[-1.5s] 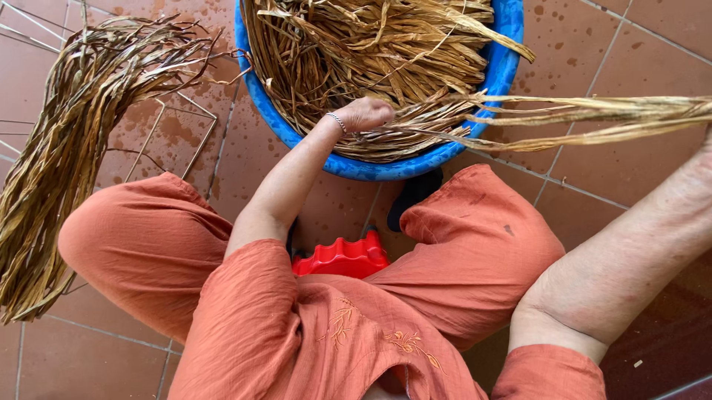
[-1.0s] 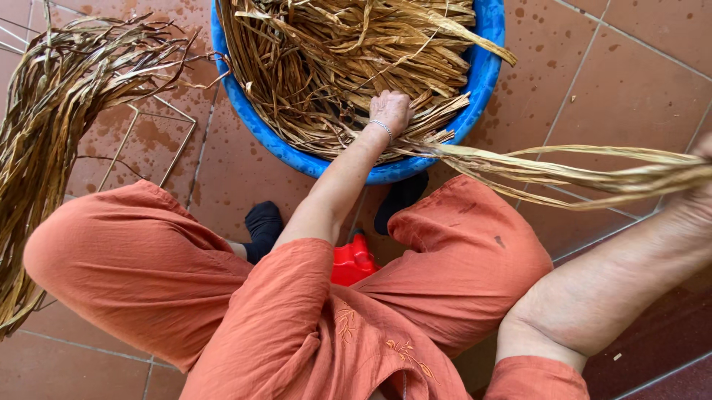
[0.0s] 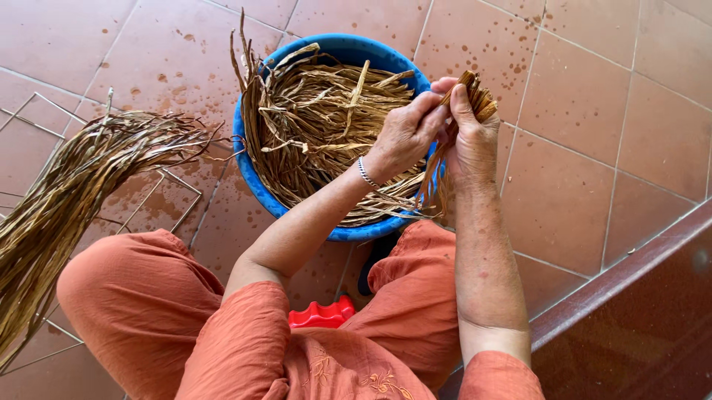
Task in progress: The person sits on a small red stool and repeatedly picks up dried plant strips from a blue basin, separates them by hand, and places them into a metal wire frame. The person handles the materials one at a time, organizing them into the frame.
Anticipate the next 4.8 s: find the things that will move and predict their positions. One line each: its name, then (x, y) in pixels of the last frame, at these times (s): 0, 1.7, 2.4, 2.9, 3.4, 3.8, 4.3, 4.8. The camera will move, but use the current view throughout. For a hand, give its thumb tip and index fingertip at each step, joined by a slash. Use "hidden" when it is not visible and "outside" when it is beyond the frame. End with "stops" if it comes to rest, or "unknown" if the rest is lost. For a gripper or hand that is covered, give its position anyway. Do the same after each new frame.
bundle of dried plant strips: (458, 122) hidden hidden (493, 136) (435, 117) (421, 114) (452, 129) (483, 156)
left hand: (442, 108)/(444, 100) (350, 180)/(354, 176) (355, 197)/(356, 195) (345, 159)/(349, 162) (377, 141)/(386, 146) (414, 104)/(417, 100) (431, 146)/(424, 148) (388, 193)/(382, 194)

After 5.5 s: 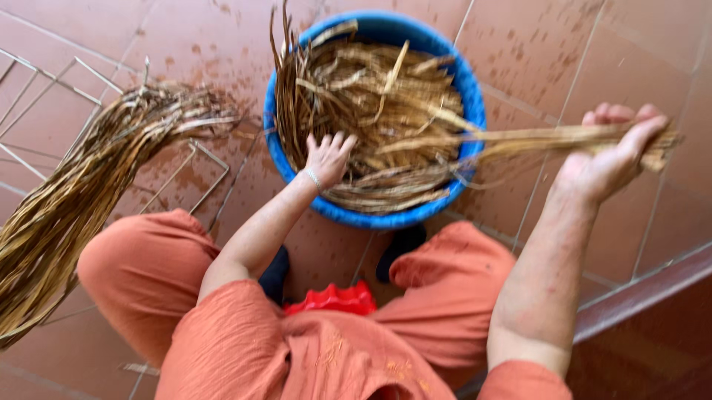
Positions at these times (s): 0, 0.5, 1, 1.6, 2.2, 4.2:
bundle of dried plant strips: (540, 140) (533, 138) (525, 136) (483, 107) (505, 123) (512, 140)
left hand: (343, 163)/(355, 138) (421, 200)/(419, 197) (409, 172)/(411, 170) (468, 95)/(473, 96) (487, 136)/(488, 134) (432, 191)/(431, 190)

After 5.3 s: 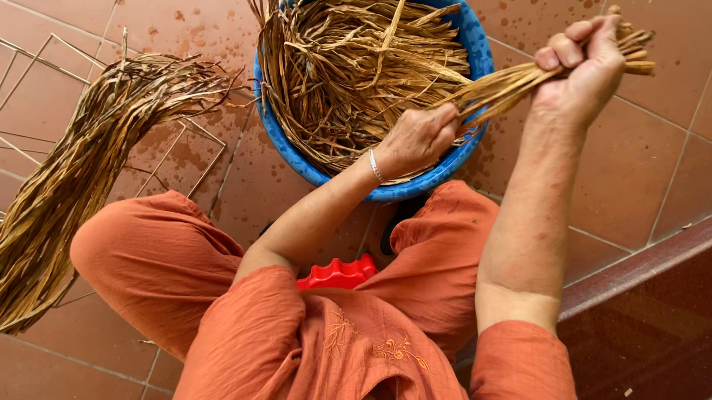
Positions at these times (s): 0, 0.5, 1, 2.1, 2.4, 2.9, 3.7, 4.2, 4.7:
bundle of dried plant strips: (501, 87) (528, 102) (543, 94) (428, 71) (371, 143) (367, 148) (443, 35) (390, 33) (311, 24)
left hand: (453, 122)/(450, 124) (369, 151)/(366, 151) (346, 141)/(356, 112) (345, 53)/(346, 62) (338, 139)/(348, 131) (348, 140)/(355, 127) (444, 63)/(440, 31) unknown

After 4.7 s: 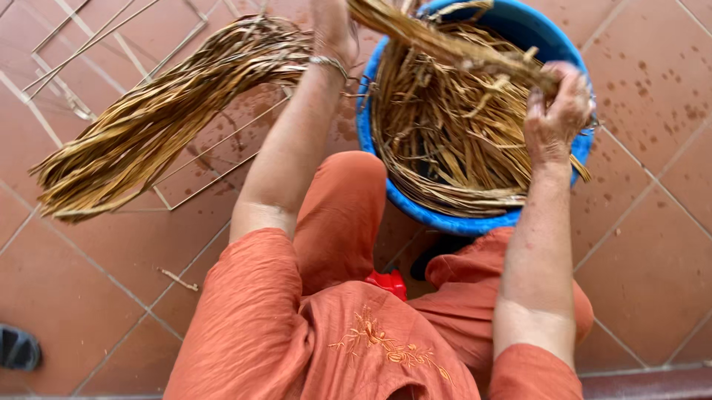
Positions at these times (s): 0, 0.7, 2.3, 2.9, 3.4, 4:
bundle of dried plant strips: (445, 44) (209, 31) hidden hidden hidden hidden
thin bundle of dried plant strips: hidden hidden hidden hidden (519, 152) (562, 140)
left hand: outside (104, 42)/(119, 53) (391, 104)/(387, 111) (474, 183)/(473, 181) (477, 175)/(480, 167) (549, 142)/(544, 152)
right hand: (536, 94)/(542, 89) (418, 10)/outside (546, 154)/(545, 146) (552, 165)/(555, 157) (563, 132)/(553, 132) (586, 123)/(561, 124)

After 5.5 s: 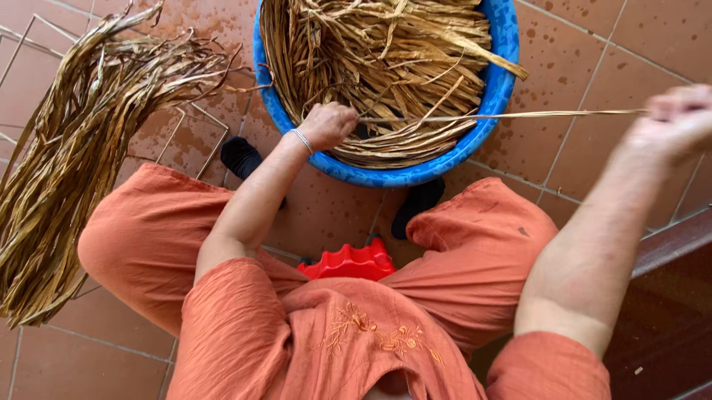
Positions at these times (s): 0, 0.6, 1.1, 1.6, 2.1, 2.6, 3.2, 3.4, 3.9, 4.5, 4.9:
thin bundle of dried plant strips: (512, 114) (504, 107) (509, 63) (539, 70) (537, 99) (532, 111) (551, 94) (564, 88) (561, 89) (513, 47) (543, 79)
left hand: (354, 123)/(350, 126) (451, 113)/(455, 95) (497, 69)/(501, 54) (522, 78)/(516, 77) (476, 126)/(471, 126) (375, 120)/(369, 127) (431, 127)/(438, 122) (436, 130)/(438, 128) (430, 120)/(432, 119) (503, 36)/(508, 34) (517, 96)/(509, 97)

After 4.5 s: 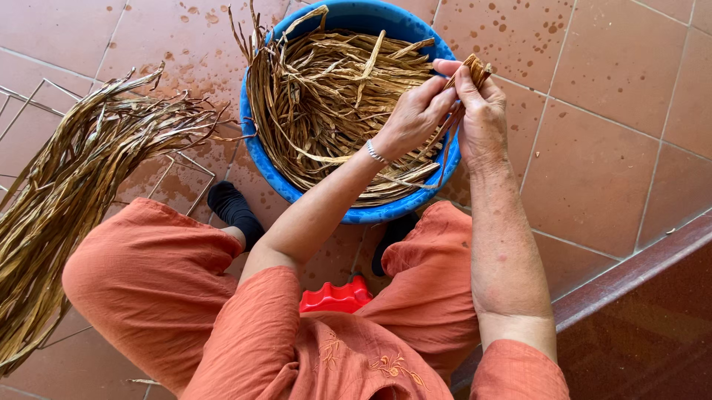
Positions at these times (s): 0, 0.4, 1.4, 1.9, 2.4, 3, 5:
thin bundle of dried plant strips: (456, 100) (489, 125) (491, 150) hidden hidden (457, 112) (483, 146)
left hand: (448, 92)/(453, 91) (468, 139)/(462, 141) (327, 164)/(323, 164) (314, 139)/(328, 117) (406, 180)/(408, 179) (436, 110)/(445, 114) (351, 168)/(350, 167)
right hand: (468, 68)/(449, 69) (570, 69)/(553, 73) unknown

